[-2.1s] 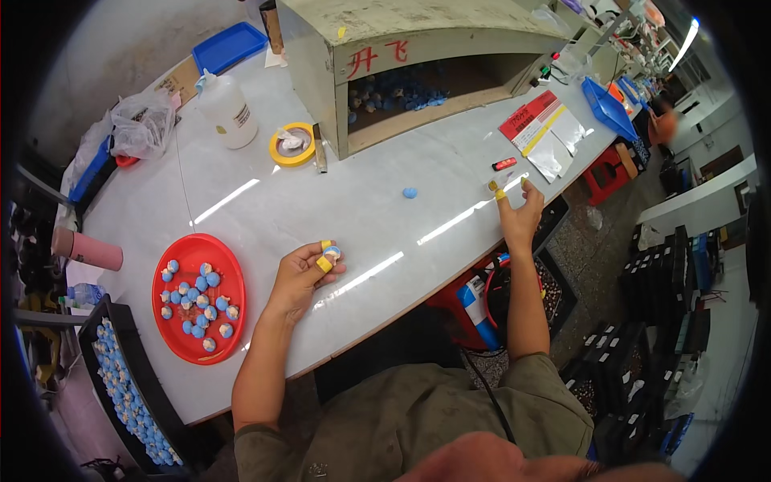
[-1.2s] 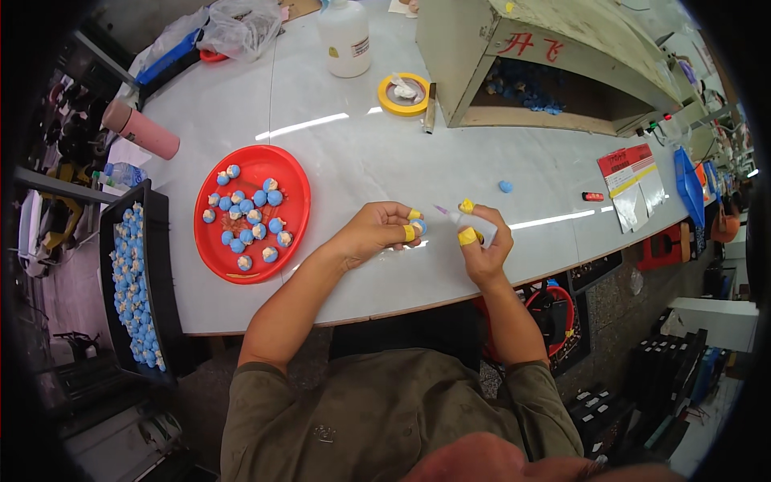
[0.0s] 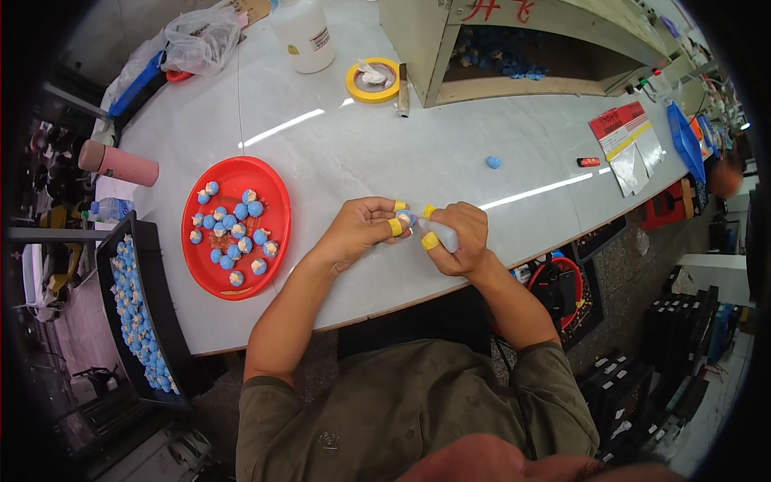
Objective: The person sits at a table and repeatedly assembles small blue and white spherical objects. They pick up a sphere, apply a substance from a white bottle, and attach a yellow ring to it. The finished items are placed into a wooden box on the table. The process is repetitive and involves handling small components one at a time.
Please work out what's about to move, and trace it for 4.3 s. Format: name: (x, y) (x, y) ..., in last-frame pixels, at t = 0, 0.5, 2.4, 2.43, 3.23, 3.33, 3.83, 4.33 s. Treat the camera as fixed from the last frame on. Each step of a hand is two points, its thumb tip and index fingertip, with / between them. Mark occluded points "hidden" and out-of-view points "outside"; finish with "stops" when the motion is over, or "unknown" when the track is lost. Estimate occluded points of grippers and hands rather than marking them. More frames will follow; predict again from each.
blue and white toy head: (402, 222) (402, 218) (404, 219) (404, 218) (399, 206) (399, 207) (399, 203) (373, 177)
small translucent glue bottle: (440, 233) (438, 236) (448, 226) (450, 226) (575, 165) (580, 177) (575, 169) (575, 169)
small blue cap piece: (493, 161) (493, 161) (493, 161) (493, 161) (493, 161) (493, 161) (492, 161) (399, 156)
left hand: (404, 222)/(408, 209) (402, 218)/(406, 208) (405, 223)/(408, 210) (405, 223)/(407, 209) (396, 215)/(399, 199) (395, 212)/(398, 198) (398, 206)/(400, 194) (373, 180)/(373, 171)
right hand: (429, 232)/(433, 218) (427, 233)/(432, 221) (436, 225)/(439, 210) (438, 224)/(442, 211) (564, 165)/(579, 160) (571, 170)/(590, 167) (496, 166)/(493, 148) (403, 167)/(395, 148)

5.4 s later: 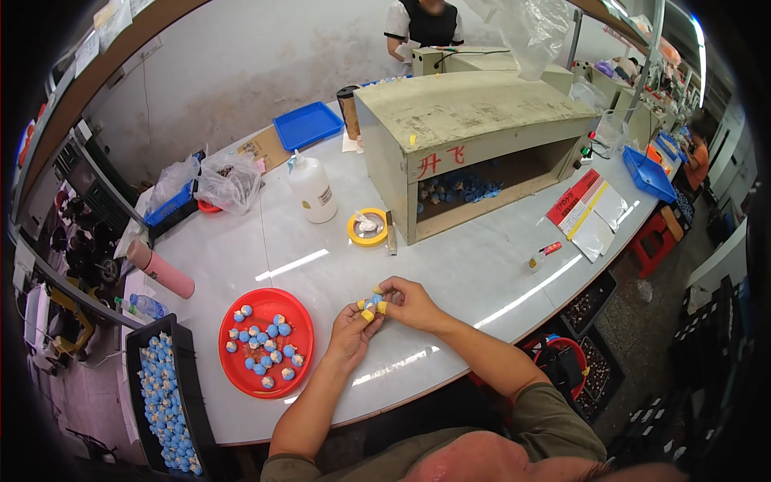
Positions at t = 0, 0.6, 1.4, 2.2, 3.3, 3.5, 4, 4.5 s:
right hand: (380, 305)/(378, 291) (384, 306)/(379, 292) (393, 311)/(387, 297) (392, 313)/(389, 301) (387, 315)/(389, 303) (381, 313)/(385, 308) (385, 307)/(392, 311) (383, 306)/(392, 311)

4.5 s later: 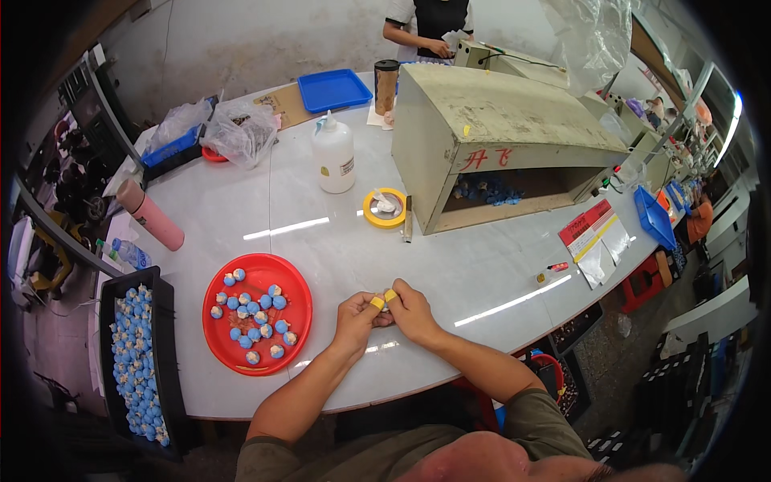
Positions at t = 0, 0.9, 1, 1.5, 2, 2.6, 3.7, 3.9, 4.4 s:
blue and white toy head: (383, 304) hidden hidden hidden hidden hidden (381, 288) (385, 290) (385, 299)
left hand: (380, 297)/(384, 299) (380, 298)/(385, 299) (380, 299)/(385, 299) (380, 298)/(386, 299) (380, 299)/(385, 299) (380, 299)/(385, 300) (375, 286)/(376, 282) (377, 288)/(380, 280) (379, 301)/(383, 294)

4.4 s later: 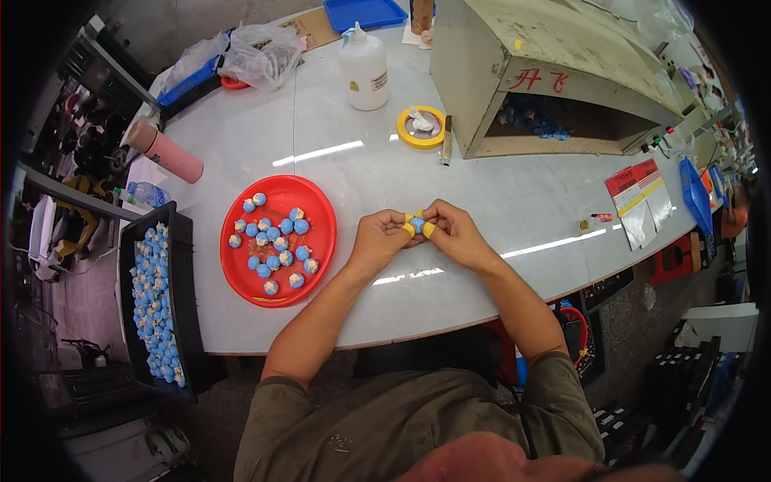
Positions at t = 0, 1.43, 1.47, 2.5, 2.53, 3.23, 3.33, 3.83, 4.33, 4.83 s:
blue and white toy head: (417, 225) (281, 194) (275, 197) (272, 221) stops
small blue cap piece: (417, 224) (280, 193) (275, 196) hidden hidden hidden hidden hidden hidden hidden
blue and white toy head: hidden hidden hidden hidden hidden (505, 185) (504, 204) stops
left hand: (411, 228)/(415, 220) (287, 197)/(281, 189) (278, 199)/(272, 192) (421, 240)/(419, 223) (420, 239)/(419, 222) (421, 228)/(421, 215) stops
right hand: (430, 229)/(423, 222) (439, 194)/(437, 187) (438, 194)/(437, 187) (504, 128)/(504, 117) (505, 132)/(506, 121) (506, 186)/(512, 176) (503, 205)/(510, 193) stops

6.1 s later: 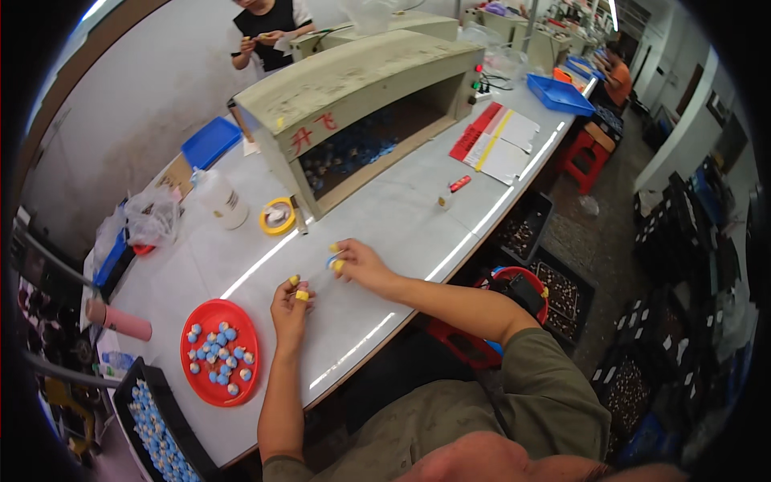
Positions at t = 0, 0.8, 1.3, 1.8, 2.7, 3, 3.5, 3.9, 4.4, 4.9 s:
small translucent glue bottle: (445, 198) (445, 198) (445, 198) (445, 198) (353, 251) (344, 276) (342, 286) (340, 291) stops
blue and white toy head: (333, 263) (316, 285) (322, 289) (320, 292) (321, 293) stops
left hand: (304, 288)/(299, 278) (309, 282)/(317, 278) (320, 292)/(324, 281) (316, 294)/(319, 284) (320, 295)/(322, 288) stops
right hand: (335, 266)/(332, 252) (333, 291)/(326, 275) (333, 295)/(331, 280) (351, 281)/(352, 268) (356, 258)/(355, 242) (340, 282)/(339, 270) (338, 294)/(337, 281) (337, 295)/(337, 285) unknown

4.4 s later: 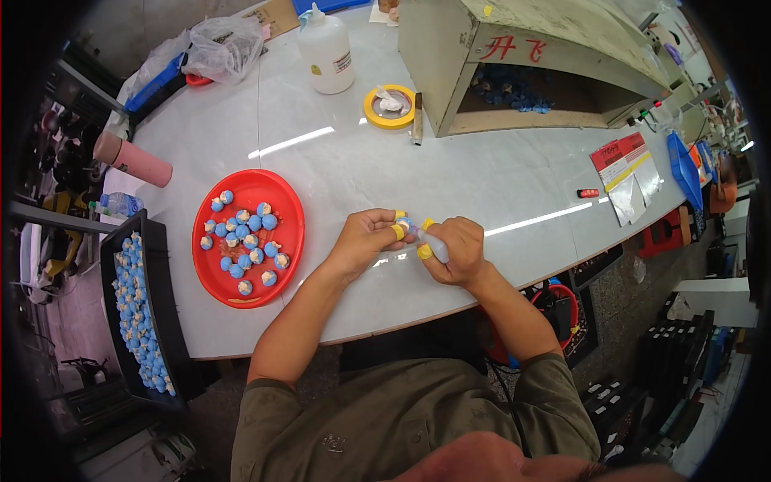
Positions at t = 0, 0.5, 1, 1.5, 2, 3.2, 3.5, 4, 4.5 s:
small translucent glue bottle: (436, 242) (435, 243) (464, 232) (577, 203) hidden (542, 192) (459, 239) (449, 255) (445, 256)
left hand: (403, 226)/(407, 217) (404, 229)/(410, 220) (401, 225)/(405, 216) (407, 228)/(408, 216) (406, 231)/(407, 217) (406, 228)/(412, 221) (408, 230)/(414, 223) (412, 238)/(418, 230) (412, 238)/(417, 230)

